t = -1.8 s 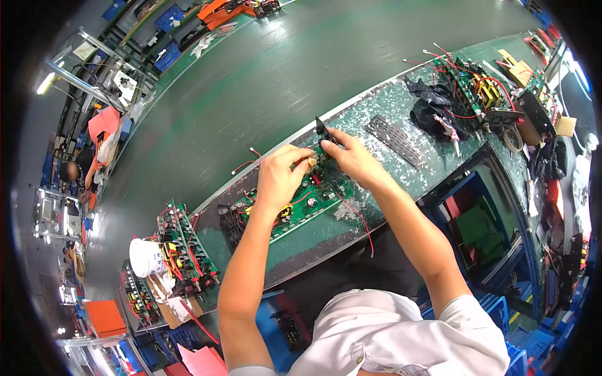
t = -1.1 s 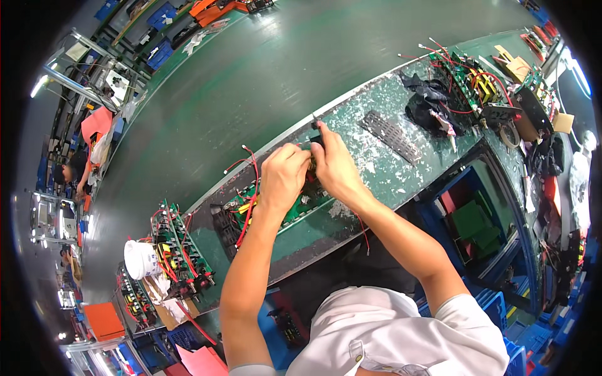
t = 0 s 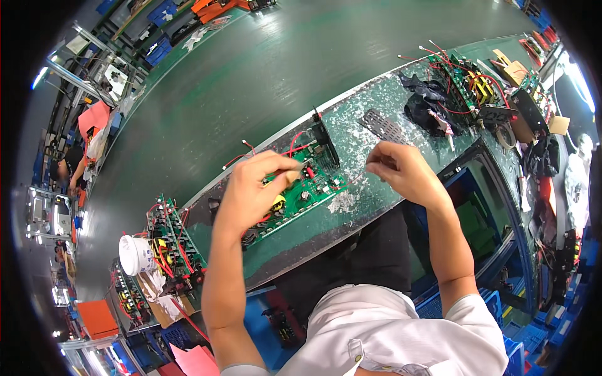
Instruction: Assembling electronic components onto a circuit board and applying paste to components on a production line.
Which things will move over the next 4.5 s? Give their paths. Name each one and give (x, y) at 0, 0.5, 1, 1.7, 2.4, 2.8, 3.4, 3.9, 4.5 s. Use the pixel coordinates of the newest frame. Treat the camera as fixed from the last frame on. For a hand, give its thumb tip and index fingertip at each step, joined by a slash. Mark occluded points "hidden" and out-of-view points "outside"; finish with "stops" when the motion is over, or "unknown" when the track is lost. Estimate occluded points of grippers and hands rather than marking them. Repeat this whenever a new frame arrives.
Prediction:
black vented end panel: (325, 138) (325, 138) (325, 138) (319, 129) (320, 133) (321, 133) (330, 155) (330, 155) (317, 132)
left hand: (292, 178)/(297, 169) (274, 141)/(275, 131) (336, 160)/(340, 150) (295, 130)/(294, 125) (293, 136)/(294, 129) (292, 136)/(293, 129) (306, 140)/(306, 135) (310, 132)/(309, 122) (298, 135)/(297, 129)
right hand: (369, 167)/(371, 164) (357, 133)/(349, 134) (349, 153)/(344, 146) (320, 138)/(320, 116) (322, 146)/(316, 123) (321, 147)/(316, 121) (313, 121)/(321, 104) (314, 124)/(317, 126) (320, 143)/(317, 123)

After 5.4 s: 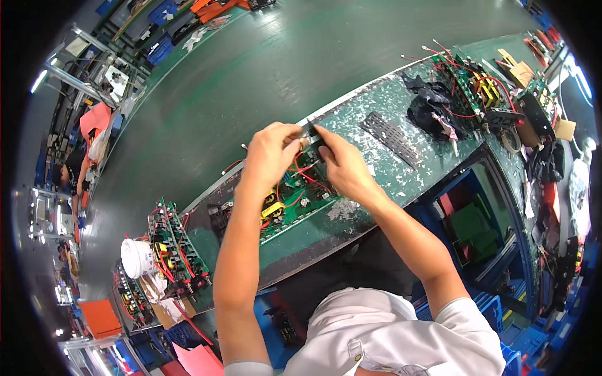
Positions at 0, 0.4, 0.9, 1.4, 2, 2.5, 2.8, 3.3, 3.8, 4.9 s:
green circuit board with red wires and yellow transformers: (284, 197) (272, 201) stops
black vented end panel: (315, 140) (326, 140) (327, 138) (335, 145) stops
left hand: (295, 142)/(292, 131) (215, 172)/(215, 162) (215, 175)/(217, 166) (215, 174)/(213, 167) (249, 193)/(250, 178) (253, 198)/(257, 182) (293, 184)/(292, 168) (286, 179)/(284, 162) (288, 189)/(292, 170) (299, 201)/(300, 175)
right hand: (323, 150)/(318, 127) (333, 150)/(327, 126) (341, 147)/(336, 125) (262, 158)/(244, 158) (301, 174)/(296, 166) (382, 229)/(382, 230) (425, 267)/(420, 272) (407, 270)/(410, 270) (323, 194)/(320, 194) (311, 195)/(310, 189)

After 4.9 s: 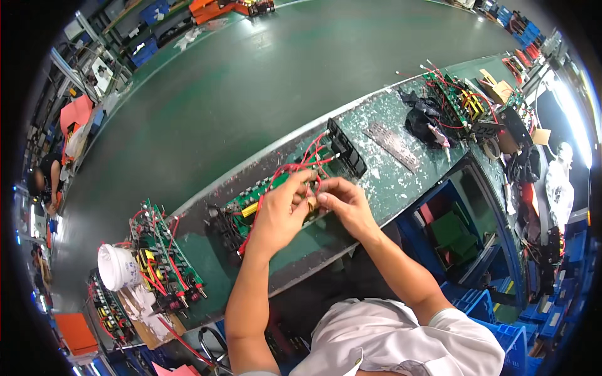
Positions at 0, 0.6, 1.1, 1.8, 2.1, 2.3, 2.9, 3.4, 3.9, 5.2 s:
green circuit board with red wires and yellow transformers: (268, 196) (268, 196) (268, 196) (271, 202) (271, 202) (276, 195) (271, 195) (271, 195) (271, 195) (280, 202)
left hand: (309, 203)/(311, 177) (307, 206)/(306, 176) (303, 198)/(308, 175) (305, 204)/(319, 196) (310, 202)/(320, 192) (310, 201)/(321, 189) (311, 205)/(317, 184) (315, 210)/(316, 182) (315, 210)/(313, 183) (320, 203)/(325, 193)
right hand: (320, 197)/(318, 192) (320, 193)/(317, 193) (333, 191)/(338, 192) (339, 195)/(346, 196) (339, 196)/(345, 196) (337, 197)/(342, 196) (319, 207)/(324, 211) (321, 200)/(323, 204) (321, 206)/(320, 204) (341, 198)/(348, 197)

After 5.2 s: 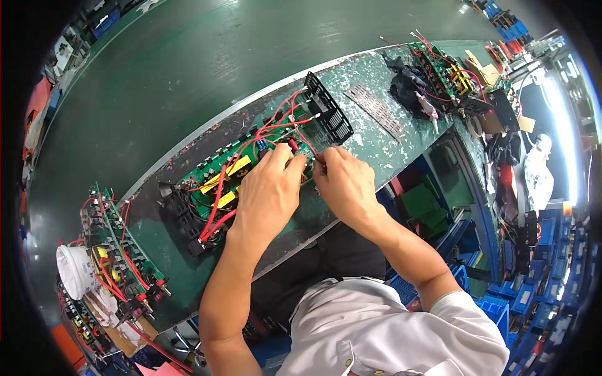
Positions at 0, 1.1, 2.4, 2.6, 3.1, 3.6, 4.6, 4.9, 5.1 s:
paste tube wrapped in dark cloth: (412, 91) (404, 93) (361, 163) (359, 165) (360, 167) (357, 168) (410, 148) (468, 93) (389, 97)
right hand: (317, 167)/(324, 165) (413, 110)/(416, 112) (339, 178)/(337, 163) (344, 181)/(341, 162) (341, 180)/(338, 164) (335, 178)/(334, 163) (382, 147)/(383, 142) (451, 103)/(447, 100) (421, 117)/(418, 107)

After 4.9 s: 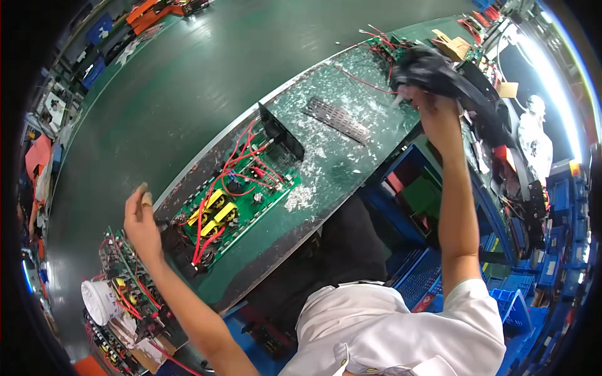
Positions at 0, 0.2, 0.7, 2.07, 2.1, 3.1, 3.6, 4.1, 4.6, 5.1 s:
paste tube wrapped in dark cloth: (433, 77) (359, 100) (354, 91) stops
black perforated strip: (338, 120) (338, 120) (338, 120) (216, 161) (216, 161) (216, 155) (223, 140) stops
left hand: (147, 196)/(145, 184) (157, 190)/(155, 179) (157, 196)/(154, 185) (241, 215)/(230, 192) (240, 215)/(229, 193) (331, 297)/(336, 275) unknown
right hand: (416, 92)/(414, 90) (396, 113)/(392, 103) (374, 110)/(377, 103) (232, 159)/(229, 154) (232, 158)/(228, 154) (234, 149)/(228, 147) (167, 299)/(141, 268) (238, 345)/(240, 374) (230, 318)/(230, 329) (239, 357)/outside

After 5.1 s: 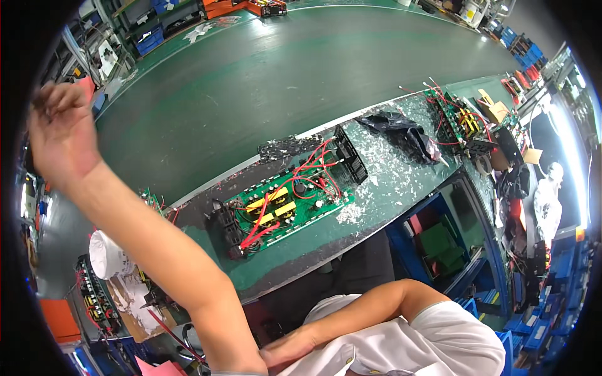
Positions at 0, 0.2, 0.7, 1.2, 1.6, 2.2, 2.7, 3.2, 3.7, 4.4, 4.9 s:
black perforated strip: (290, 148) (290, 148) (290, 148) (290, 148) (290, 148) (287, 146) (273, 164) (275, 171) (277, 179) (269, 187) (265, 192)
right hand: (251, 349)/outside (253, 359)/(245, 371) (241, 312)/(223, 322) (243, 290)/(218, 239) (284, 150)/(282, 129) (308, 155)/(299, 132) (289, 164)/(288, 156) (293, 166)/(283, 163) (300, 169)/(288, 169) (293, 181)/(273, 177) (291, 187)/(273, 181)

